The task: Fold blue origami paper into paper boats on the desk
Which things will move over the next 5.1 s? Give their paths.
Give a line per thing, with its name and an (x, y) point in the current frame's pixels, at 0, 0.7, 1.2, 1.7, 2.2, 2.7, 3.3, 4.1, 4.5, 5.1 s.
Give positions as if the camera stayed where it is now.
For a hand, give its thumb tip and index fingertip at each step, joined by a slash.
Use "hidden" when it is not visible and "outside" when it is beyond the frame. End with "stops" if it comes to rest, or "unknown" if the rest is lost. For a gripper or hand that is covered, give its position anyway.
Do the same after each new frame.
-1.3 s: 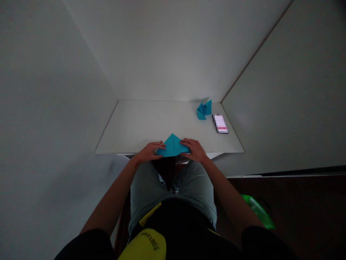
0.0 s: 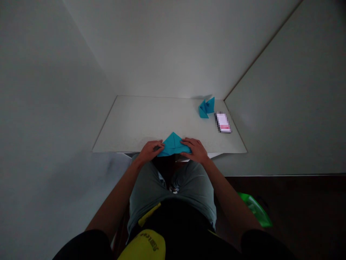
left hand: (164, 148)/(163, 149) (164, 148)/(163, 149) (160, 142)/(159, 144) (164, 150)/(164, 146) (163, 147)/(165, 141) (159, 155)/(167, 150) (165, 138)/(164, 135) (162, 153)/(165, 148) (163, 148)/(164, 147) (165, 148)/(165, 142)
right hand: (181, 153)/(180, 142) (181, 153)/(180, 142) (183, 151)/(180, 143) (184, 148)/(181, 147) (186, 144)/(182, 141) (186, 155)/(180, 147) (187, 138)/(187, 132) (189, 153)/(186, 147) (190, 150)/(186, 148) (188, 148)/(187, 140)

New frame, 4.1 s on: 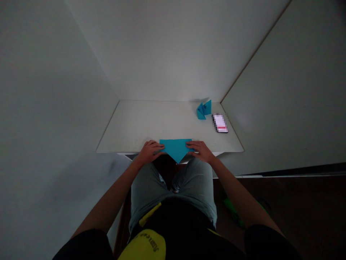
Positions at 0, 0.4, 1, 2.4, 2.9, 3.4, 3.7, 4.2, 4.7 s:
left hand: (162, 152)/(165, 148) (163, 147)/(164, 147) (165, 148)/(165, 143) (165, 145)/(163, 144) stops
right hand: (189, 152)/(185, 147) (189, 150)/(185, 148) (187, 148)/(186, 140) (185, 147)/(187, 146) (187, 142)/(186, 141) stops

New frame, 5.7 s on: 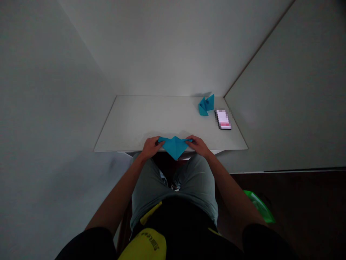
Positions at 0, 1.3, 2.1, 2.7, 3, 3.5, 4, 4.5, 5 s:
blue origami paper: (176, 147) (176, 146) (176, 145) (177, 145) (176, 146) (176, 140) (176, 134) stops
left hand: (164, 142)/(161, 144) (164, 141)/(161, 144) (164, 139)/(163, 141) (160, 140)/(163, 140) (162, 145)/(164, 139) (163, 141)/(161, 141) (163, 139)/(159, 131) (163, 140)/(160, 133) (162, 141)/(161, 135)
right hand: (186, 142)/(185, 141) (186, 141)/(186, 140) (187, 140)/(189, 141) (191, 141)/(187, 140) (189, 146)/(186, 140) (188, 147)/(187, 142) (187, 142)/(185, 134) stops

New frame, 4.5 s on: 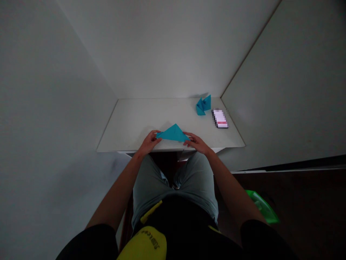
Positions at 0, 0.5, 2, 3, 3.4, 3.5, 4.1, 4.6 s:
blue origami paper: (175, 134) (173, 134) (172, 142) (173, 137) (174, 134) (174, 134) (173, 135) (173, 138)
left hand: (162, 139)/(160, 133) (162, 140)/(160, 134) (163, 143)/(163, 138) (163, 140)/(164, 141) (162, 139)/(160, 133) (162, 138)/(158, 131) (163, 139)/(159, 138) (164, 141)/(163, 139)
right hand: (185, 142)/(182, 133) (185, 141)/(181, 132) (183, 144)/(182, 139) (185, 138)/(185, 141) (184, 141)/(183, 132) (183, 141)/(183, 133) (184, 141)/(182, 134) (183, 141)/(184, 140)

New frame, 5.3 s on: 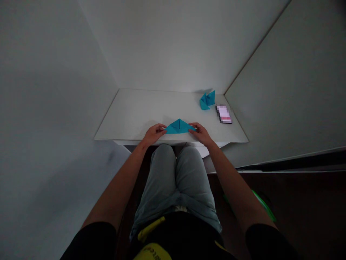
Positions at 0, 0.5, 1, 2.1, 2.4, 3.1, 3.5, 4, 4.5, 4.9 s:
blue origami paper: (179, 128) (179, 127) (178, 125) (177, 127) (176, 126) (176, 129) (171, 129) stops
right hand: (189, 130)/(188, 126) (189, 132)/(194, 130) (190, 131)/(189, 128) (190, 128)/(187, 126) (190, 126)/(187, 128) (188, 125)/(186, 126) (178, 121)/(177, 120) (172, 135)/(167, 127) (176, 128)/(177, 127) (178, 125)/(179, 125)

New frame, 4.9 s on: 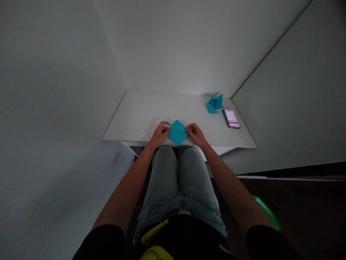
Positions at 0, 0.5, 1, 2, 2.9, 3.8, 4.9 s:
blue origami paper: (178, 132) (178, 133) (180, 132) (189, 128) (184, 130) stops
left hand: (172, 128)/(171, 126) (174, 134)/(174, 130) (178, 134)/(176, 128) (189, 132)/(188, 133) (184, 130)/(182, 128) (169, 120)/(167, 123) (179, 125)/(175, 125)
right hand: (185, 129)/(186, 129) (185, 133)/(184, 131) (184, 133)/(183, 127) (185, 129)/(184, 123) (188, 129)/(186, 126) (200, 121)/(196, 123) (195, 124)/(191, 132)

